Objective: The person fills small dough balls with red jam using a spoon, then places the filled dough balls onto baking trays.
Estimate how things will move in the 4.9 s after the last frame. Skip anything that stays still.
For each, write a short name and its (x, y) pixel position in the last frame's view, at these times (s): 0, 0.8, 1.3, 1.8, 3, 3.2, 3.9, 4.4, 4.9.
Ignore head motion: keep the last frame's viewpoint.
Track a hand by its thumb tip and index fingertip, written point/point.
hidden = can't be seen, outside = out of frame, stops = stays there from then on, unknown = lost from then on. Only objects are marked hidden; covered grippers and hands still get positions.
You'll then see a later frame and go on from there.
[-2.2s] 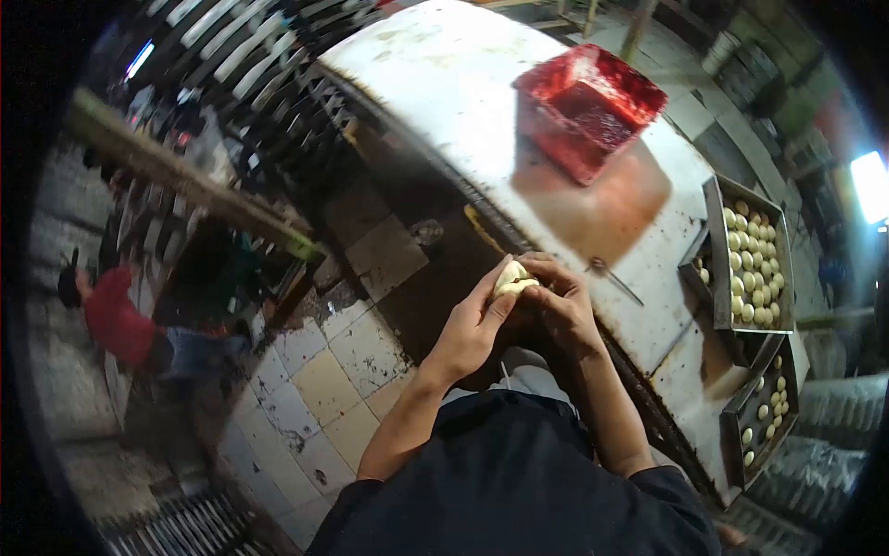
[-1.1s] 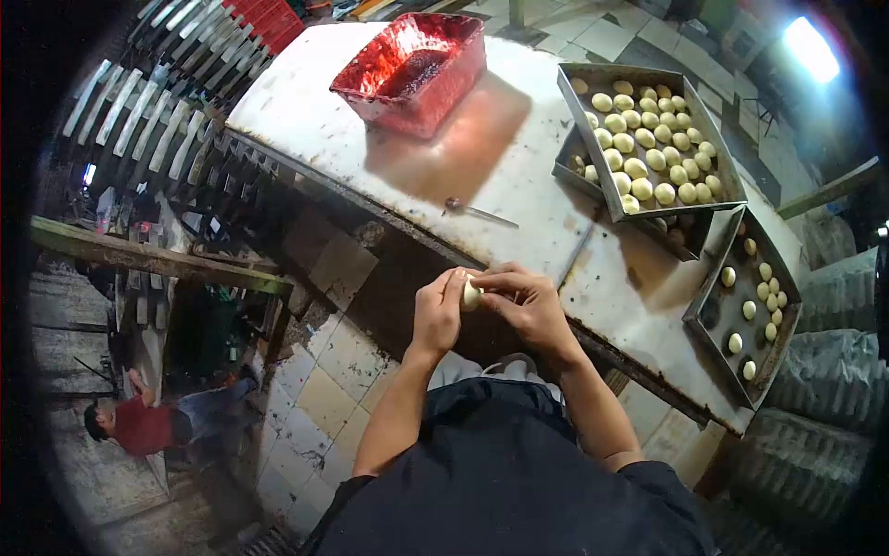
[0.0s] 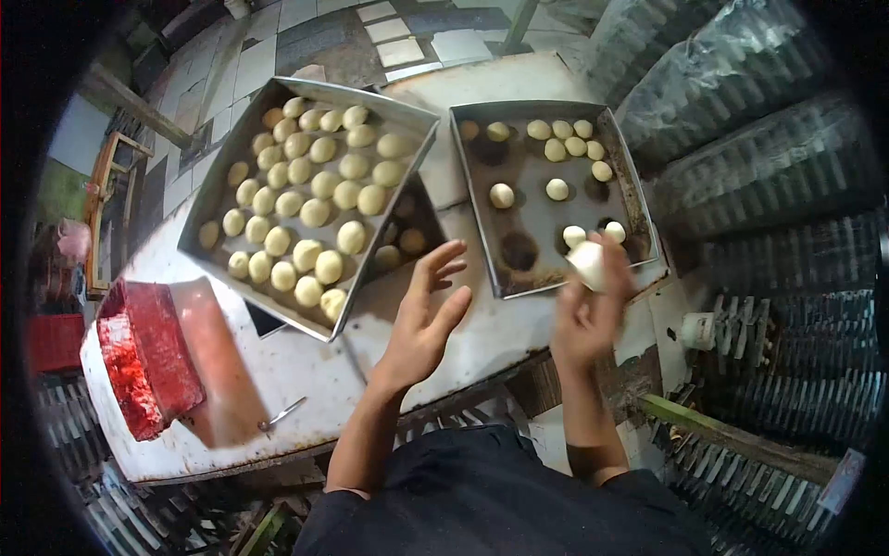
metal spoon: (282, 414) (282, 414) (282, 414) (271, 421) (180, 398) (178, 406) (270, 401) (296, 400) (296, 400)
pale dough ball: (589, 263) (523, 246) stops
pale dough ball: (497, 132) (488, 132) (295, 493) (252, 467) (166, 455) (164, 456) (214, 419) (248, 504) (337, 523)
left hand: (473, 298)/(461, 247) (533, 279)/(523, 240) (277, 484)/(281, 471) (237, 471)/(239, 459) (168, 453)/(178, 456) (164, 457)/(173, 456) (192, 435)/(198, 422) (238, 542)/(224, 516) outside/(325, 549)
right hand: (573, 274)/(599, 243) (486, 131)/(498, 131) (319, 523)/(299, 514) (257, 436)/(257, 429) (158, 402)/(161, 399) (156, 406)/(159, 404) (265, 416)/(265, 414) (251, 543)/(231, 526) outside/(338, 552)

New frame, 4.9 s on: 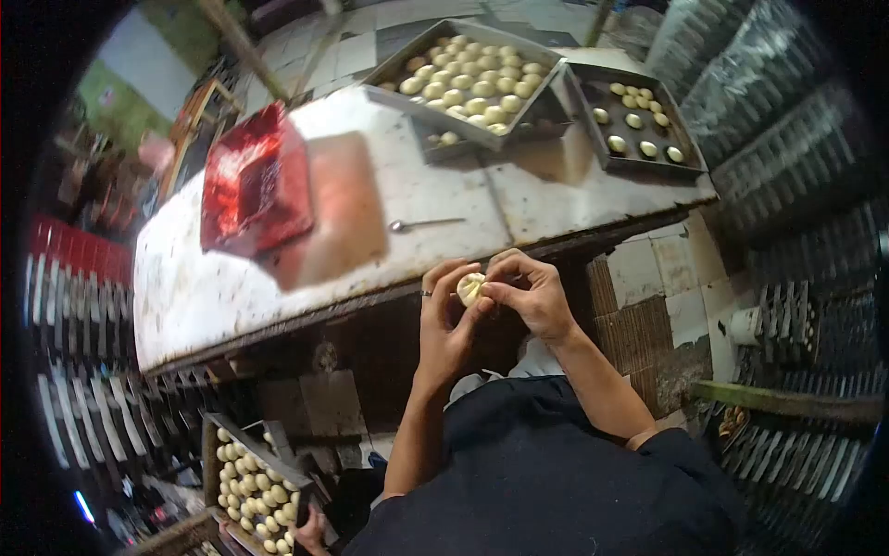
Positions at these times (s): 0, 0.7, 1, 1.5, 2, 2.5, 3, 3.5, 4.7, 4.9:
metal spoon: (425, 222) (425, 222) (425, 222) (425, 222) (425, 222) (425, 222) (425, 222) (425, 222) (406, 224) (410, 205)
pale dough ball: (472, 288) (574, 211) (598, 180) (634, 80) (589, 90) stops
pale dough ball: hidden (584, 75) (584, 75) (580, 84) (576, 96) (570, 111) (450, 203) (547, 163) (362, 309) (345, 265)
bunch of dough balls: (635, 96) (635, 96) (635, 96) (635, 96) (635, 96) (623, 93) (587, 133) (517, 182) stops
left hand: (479, 291)/(473, 270) (591, 169)/(596, 184) (609, 136)/(612, 151) (660, 45)/(632, 23) (582, 77)/(572, 75) (578, 105)/(568, 106) (446, 195)/(446, 188) (557, 154)/(551, 152) (357, 302)/(358, 295) (335, 258)/(343, 248)
right hand: (488, 291)/(486, 281) (604, 183)/(599, 177) (613, 148)/(609, 140) (653, 64)/(655, 51) (657, 111)/(658, 101) (629, 93)/(630, 88) (568, 125)/(578, 106) (629, 122)/(629, 121) (419, 227)/(414, 215) (422, 211)/(419, 207)

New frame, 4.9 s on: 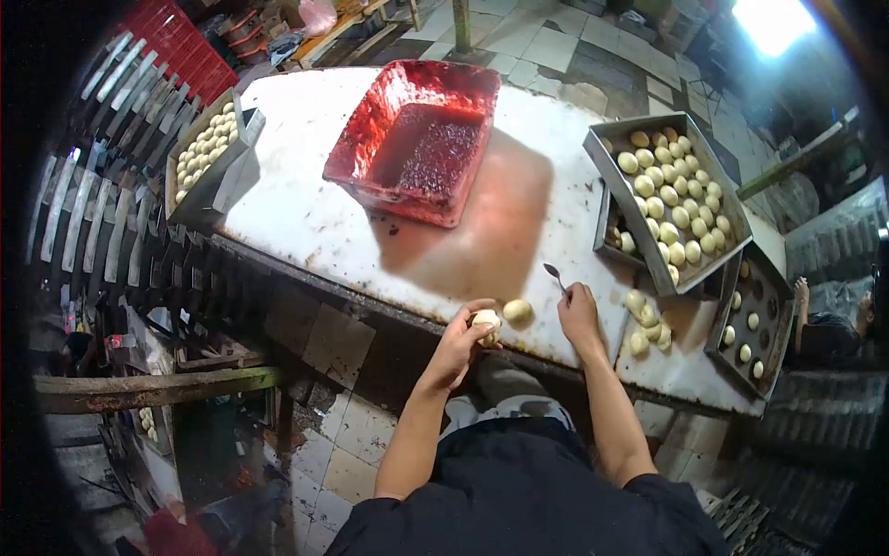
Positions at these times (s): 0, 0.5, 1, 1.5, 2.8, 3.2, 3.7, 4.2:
metal spoon: (558, 279) (527, 94) (550, 93) hidden (494, 299) (566, 308) (577, 318) (577, 318)
red plastic jam tub: (417, 140) (417, 140) (426, 153) (438, 160) stops
pale dough ball: (485, 325) (382, 233) (392, 247) (399, 286) (488, 299) (473, 341) (445, 495) (607, 486)
left hand: (484, 318)/(492, 306) (363, 202)/(383, 201) (387, 221)/(390, 220) (384, 270)/(397, 266) (462, 294)/(486, 293) (469, 369)/(479, 348) (422, 526)/(430, 516) (623, 515)/(631, 500)
right hand: (568, 299)/(567, 293) (524, 101)/(515, 110) (533, 98)/(527, 104) (441, 180)/(433, 172) (504, 310)/(506, 309) (566, 324)/(567, 312) (456, 545)/(450, 535) (625, 527)/(628, 522)

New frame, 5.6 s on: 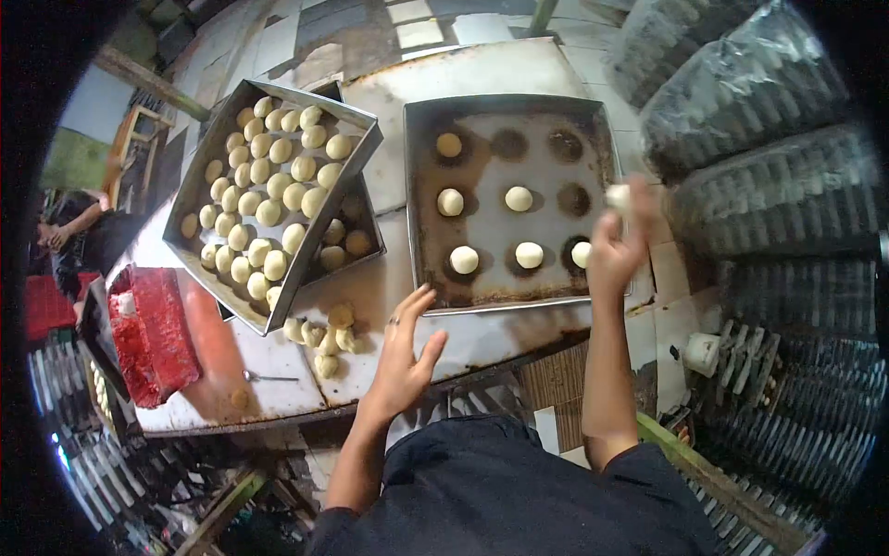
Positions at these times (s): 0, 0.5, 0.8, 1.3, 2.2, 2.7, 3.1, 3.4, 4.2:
metal spoon: (269, 377) (269, 377) (269, 377) (269, 377) (167, 400) (174, 373) (155, 389) (184, 410) (280, 385)
pale dough ball: (618, 197) (563, 203) stops
pale dough ball: (328, 366) (328, 366) (324, 397) (279, 469) (200, 415) (183, 421) (177, 421) (180, 414) (233, 516)
left hand: (442, 337)/(429, 294) (334, 377)/(304, 365) (321, 400)/(323, 395) (274, 467)/(285, 459) (185, 415)/(197, 420) (169, 414)/(177, 419) (160, 429)/(165, 420) (158, 424)/(165, 416) (221, 547)/(208, 527)
right hand: (613, 217)/(629, 185) (547, 212)/(555, 194) (355, 413)/(348, 401) (257, 469)/(257, 461) (147, 407)/(143, 402) (155, 378)/(156, 376) (135, 400)/(138, 398) (167, 427)/(166, 425) (228, 549)/(212, 536)

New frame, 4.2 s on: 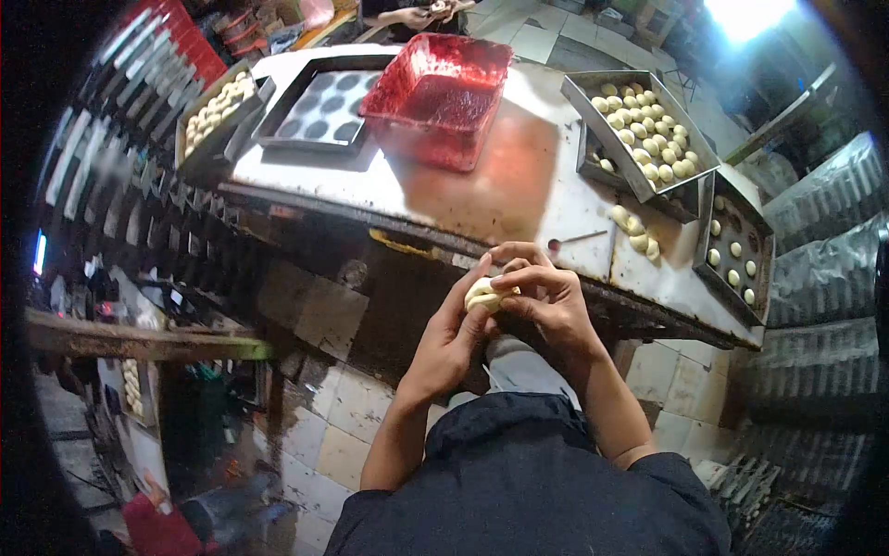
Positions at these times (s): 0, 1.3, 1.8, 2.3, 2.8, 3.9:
metal spoon: (576, 239) (576, 239) (576, 239) (576, 239) (576, 239) (543, 198)
pale dough ball: (485, 293) (659, 304) (713, 256) (740, 227) stops
pale dough ball: hidden hidden hidden hidden (657, 290) (491, 213)
left hand: (485, 302)/(487, 260) (695, 282)/(689, 297) (769, 242)/(771, 236) (678, 239)/(669, 221) (655, 279)/(655, 280) (491, 205)/(496, 208)
right hand: (503, 313)/(493, 272) (688, 294)/(687, 288) (766, 245)/(756, 237) (748, 240)/(749, 231) (712, 269)/(711, 263) (550, 196)/(552, 194)

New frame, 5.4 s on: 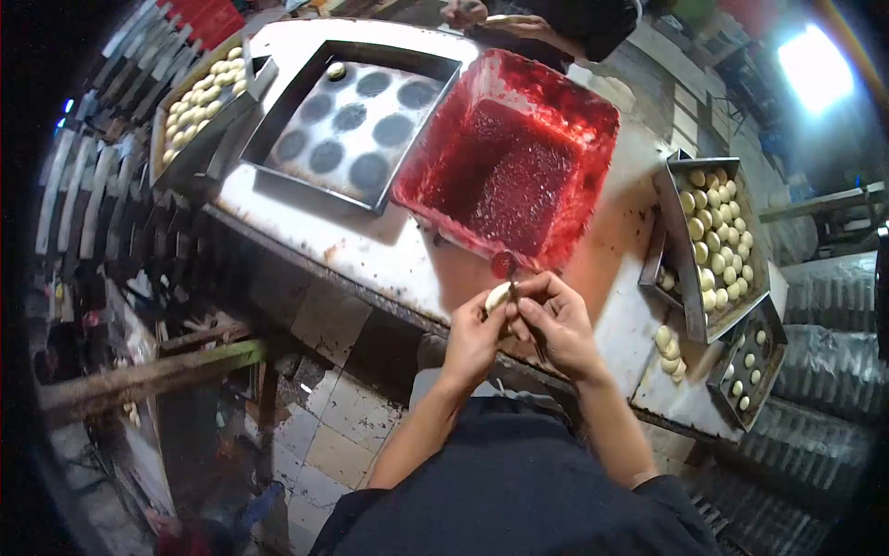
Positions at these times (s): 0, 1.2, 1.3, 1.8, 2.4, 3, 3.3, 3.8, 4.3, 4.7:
metal spoon: (510, 279) (607, 363) (607, 363) (607, 363) (607, 363) (607, 363) (607, 363) (607, 363) (588, 359) (660, 394)
pale dough ball: (499, 299) outside outside (651, 520) (678, 449) (761, 377) (781, 353) (769, 355) stops
pale dough ball: hidden hidden hidden hidden hidden hidden (732, 378) (712, 409) (531, 526) (645, 442)
left hand: (512, 304)/(521, 298) outside outside (660, 528)/(665, 518) (701, 444)/(692, 448) (772, 404)/(782, 387) (737, 398)/(743, 378) (692, 405)/(695, 400) (516, 508)/(514, 501) (633, 421)/(627, 416)
right hand: (522, 302)/(519, 293) outside outside (660, 538)/(664, 537) (696, 446)/(696, 440) (761, 409)/(755, 395) (782, 357)/(791, 349) (730, 403)/(733, 399) (607, 372)/(607, 368) (671, 406)/(669, 402)

